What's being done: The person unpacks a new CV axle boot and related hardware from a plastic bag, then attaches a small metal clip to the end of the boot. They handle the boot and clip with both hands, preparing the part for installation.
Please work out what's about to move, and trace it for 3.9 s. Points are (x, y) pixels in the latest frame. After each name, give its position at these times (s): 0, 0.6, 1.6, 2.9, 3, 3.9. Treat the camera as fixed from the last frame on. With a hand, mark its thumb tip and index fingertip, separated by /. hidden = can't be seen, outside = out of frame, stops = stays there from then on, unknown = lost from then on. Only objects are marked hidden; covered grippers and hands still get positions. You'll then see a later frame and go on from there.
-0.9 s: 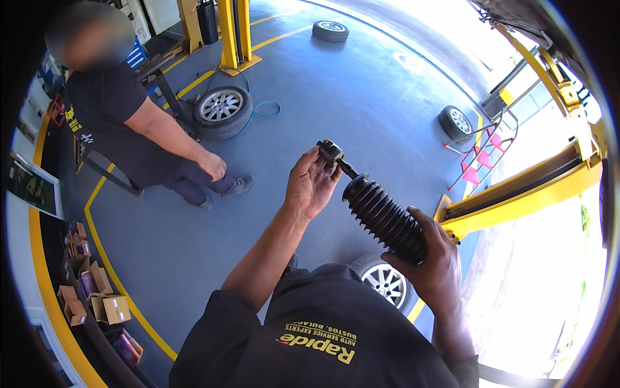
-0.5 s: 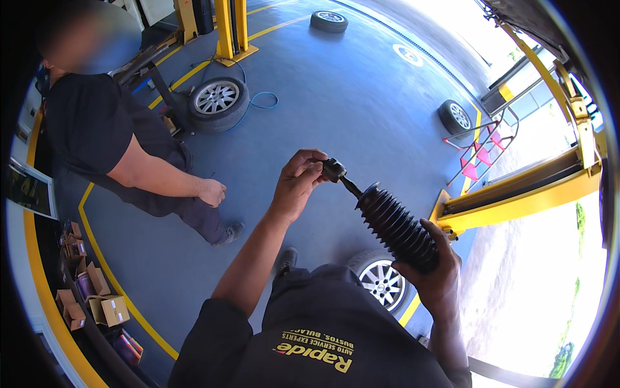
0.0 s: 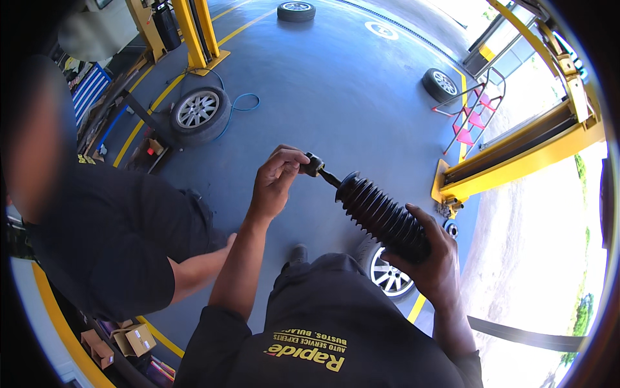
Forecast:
tie rod with black ribbed rubber boot: (374, 210) (382, 216) (393, 211) (427, 236) (425, 239) (429, 221)
left hand: (299, 161)/(307, 161) (284, 160)/(286, 147) (292, 171)/(305, 150) (360, 248)/(369, 219) (353, 251)/(364, 224) (348, 180)/(359, 157)
right hand: (385, 258)/(412, 205) (392, 261)/(417, 207) (404, 257)/(430, 204) (420, 263)/(455, 225) (421, 263)/(458, 226) (424, 259)/(453, 213)

